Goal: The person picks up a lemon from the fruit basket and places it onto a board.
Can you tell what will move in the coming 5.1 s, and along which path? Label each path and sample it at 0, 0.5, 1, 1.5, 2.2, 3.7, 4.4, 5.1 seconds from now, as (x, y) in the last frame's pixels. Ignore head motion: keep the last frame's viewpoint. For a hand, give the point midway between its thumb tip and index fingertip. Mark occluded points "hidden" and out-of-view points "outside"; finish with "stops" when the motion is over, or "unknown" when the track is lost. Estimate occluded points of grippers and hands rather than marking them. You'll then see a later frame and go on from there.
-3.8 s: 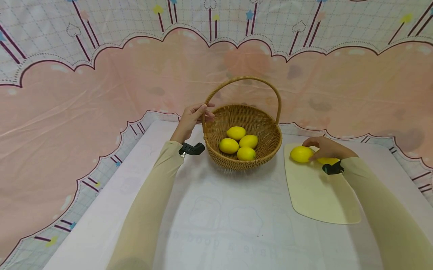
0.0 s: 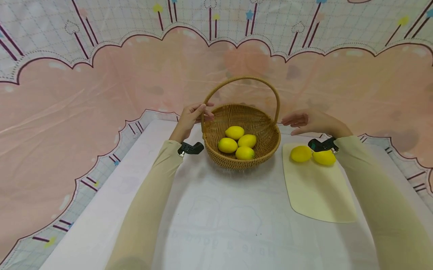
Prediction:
yellow lemon: (245, 153) (245, 153) (245, 153) (245, 153) (245, 153) (238, 155) stops
right hand: (281, 127) (258, 129) (241, 135) (240, 143) (240, 149) (234, 155) (230, 151) (232, 155)

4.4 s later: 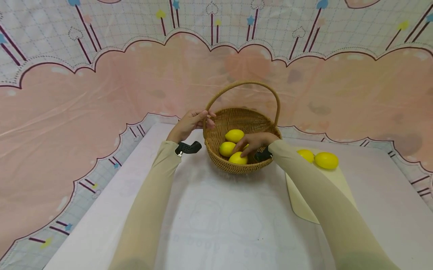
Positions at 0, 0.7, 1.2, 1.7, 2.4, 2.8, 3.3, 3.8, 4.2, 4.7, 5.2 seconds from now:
yellow lemon: (238, 158) (238, 160) (238, 160) (239, 160) (240, 158) (240, 159) (239, 156) (243, 146) (252, 143) (269, 141) (295, 146)
right hand: (232, 155) (234, 158) (234, 160) (236, 161) (235, 158) (235, 158) (235, 154) (238, 143) (248, 140) (266, 140) (293, 146)

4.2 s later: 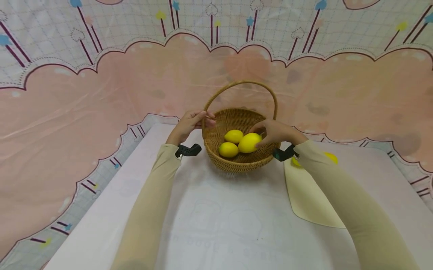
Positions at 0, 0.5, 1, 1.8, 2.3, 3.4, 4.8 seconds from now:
yellow lemon: (250, 143) (267, 141) (293, 146) (331, 168) (334, 173) (334, 176) (337, 179)
right hand: (247, 140) (265, 140) (292, 146) (332, 168) (334, 173) (334, 175) (334, 177)

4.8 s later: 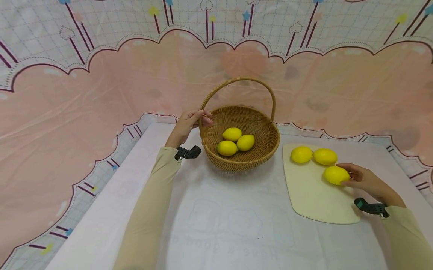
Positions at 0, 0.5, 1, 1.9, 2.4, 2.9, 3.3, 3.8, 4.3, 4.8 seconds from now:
right hand: (333, 174) (335, 177) (335, 178) (331, 172) (331, 173) (335, 171) (339, 164) (328, 146) (288, 131) (251, 129)

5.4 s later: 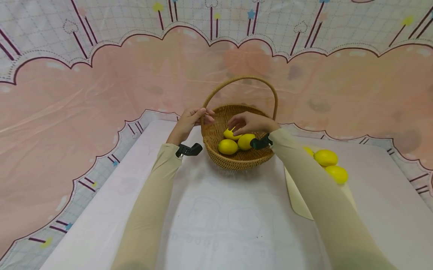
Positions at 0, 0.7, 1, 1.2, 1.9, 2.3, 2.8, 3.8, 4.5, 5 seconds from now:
right hand: (226, 130) (222, 137) (223, 140) (224, 143) (225, 151) (226, 153) (227, 155) (225, 149) stops

